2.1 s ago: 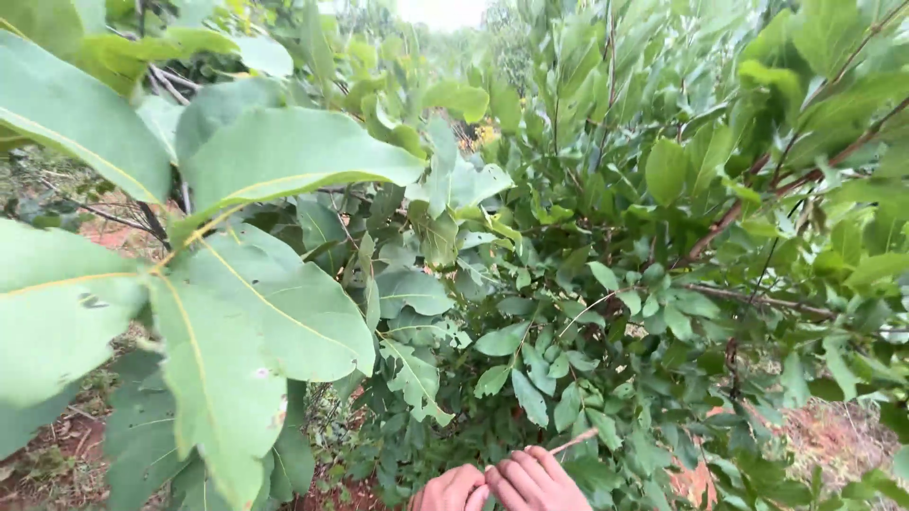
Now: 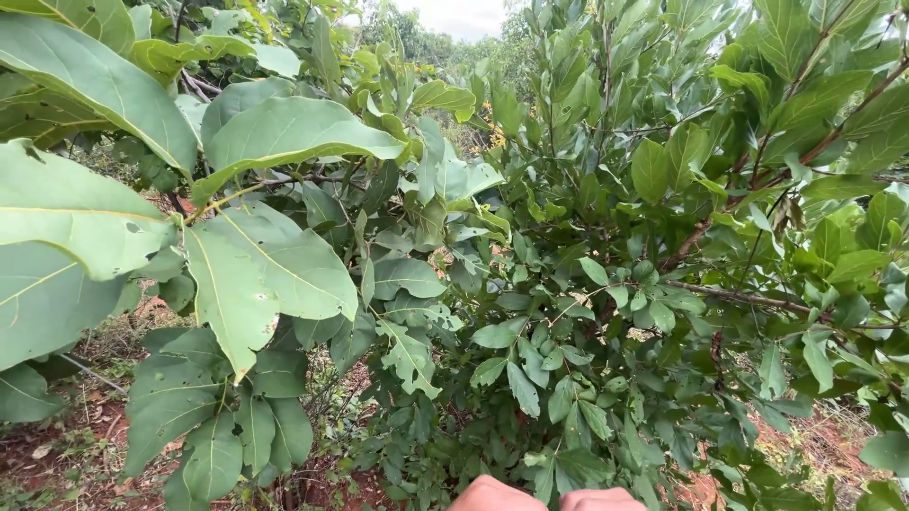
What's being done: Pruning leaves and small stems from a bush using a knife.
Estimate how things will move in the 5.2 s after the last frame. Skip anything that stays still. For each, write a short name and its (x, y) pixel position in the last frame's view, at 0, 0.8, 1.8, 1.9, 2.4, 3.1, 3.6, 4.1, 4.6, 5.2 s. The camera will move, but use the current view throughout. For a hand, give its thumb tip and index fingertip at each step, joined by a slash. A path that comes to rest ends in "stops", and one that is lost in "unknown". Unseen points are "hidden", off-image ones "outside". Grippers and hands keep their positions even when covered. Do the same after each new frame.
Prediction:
thin bare twig: hidden (541, 457) outside outside (540, 449) outside (508, 493) (499, 459) (513, 458) (487, 478)
left hand: outside (524, 458)/(528, 457) outside outside (521, 449)/(528, 445) outside (471, 501)/(499, 481) (472, 471)/(486, 447) (496, 452)/(506, 458) (479, 438)/(495, 441)
right hand: outside (547, 464)/(549, 455) outside outside (561, 473)/(561, 478) outside (534, 489)/(536, 499) (513, 495)/outside (521, 483)/(515, 480) (499, 495)/(486, 475)

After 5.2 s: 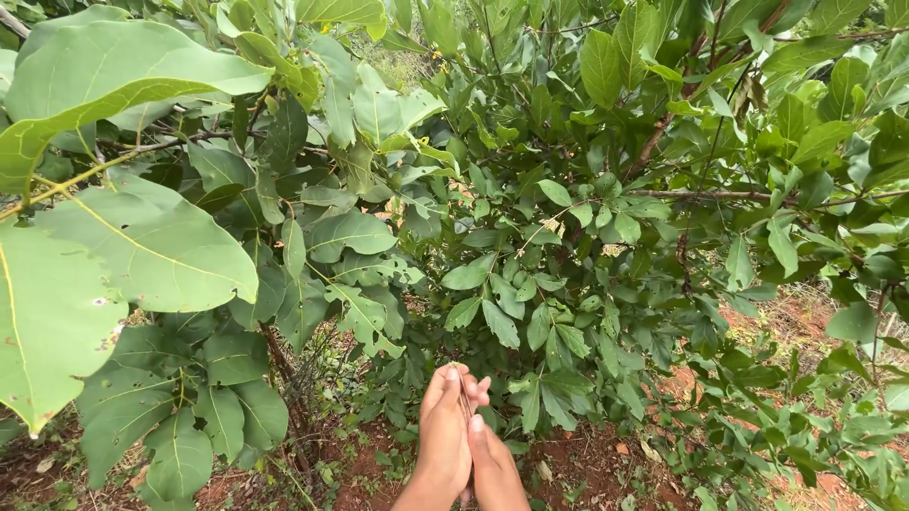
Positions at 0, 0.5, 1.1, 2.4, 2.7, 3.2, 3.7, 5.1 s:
thin bare twig: (466, 406) (463, 418) (502, 428) (512, 412) (514, 412) (509, 421) (506, 414) (491, 447)
left hand: (451, 371)/(468, 371) (443, 405)/(439, 366) (477, 439)/(471, 442) (484, 428)/(490, 419) (493, 423)/(497, 419) (501, 415)/(500, 423) (499, 408)/(509, 404) (495, 448)/(512, 451)
right hand: (479, 420)/(466, 402) (487, 433)/(492, 448) (517, 432)/(525, 429) (533, 426)/(534, 412) (530, 429)/(533, 417) (500, 457)/(525, 403) (492, 441)/(518, 399) (497, 470)/(480, 474)

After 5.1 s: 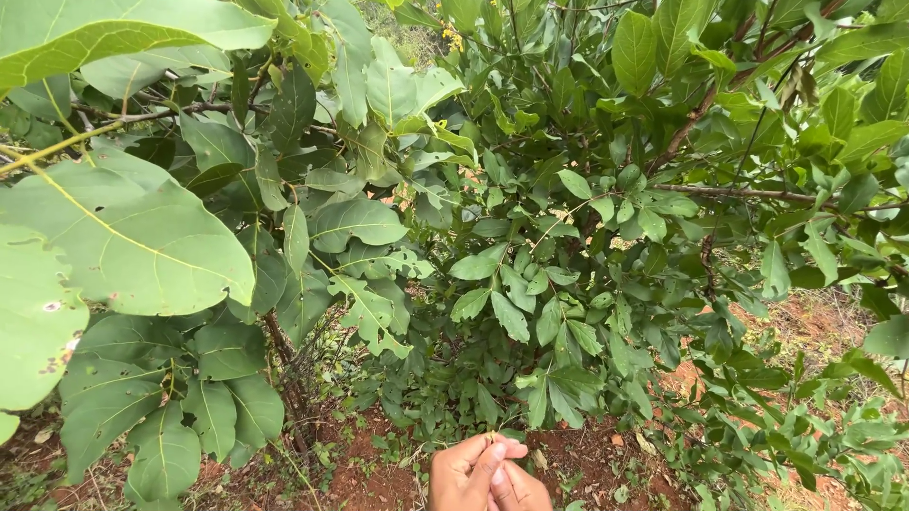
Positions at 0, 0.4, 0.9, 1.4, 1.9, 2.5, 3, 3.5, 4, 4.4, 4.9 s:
thin bare twig: (491, 443) (494, 453) (491, 492) outside outside outside outside outside outside stops
left hand: (498, 446)/(515, 449) (489, 433)/(509, 448) (486, 463)/(503, 471) outside outside outside outside outside outside stops
right hand: (496, 467)/(479, 469) (496, 465)/(478, 473) (494, 489)/(475, 492) outside outside outside outside outside outside outside outside

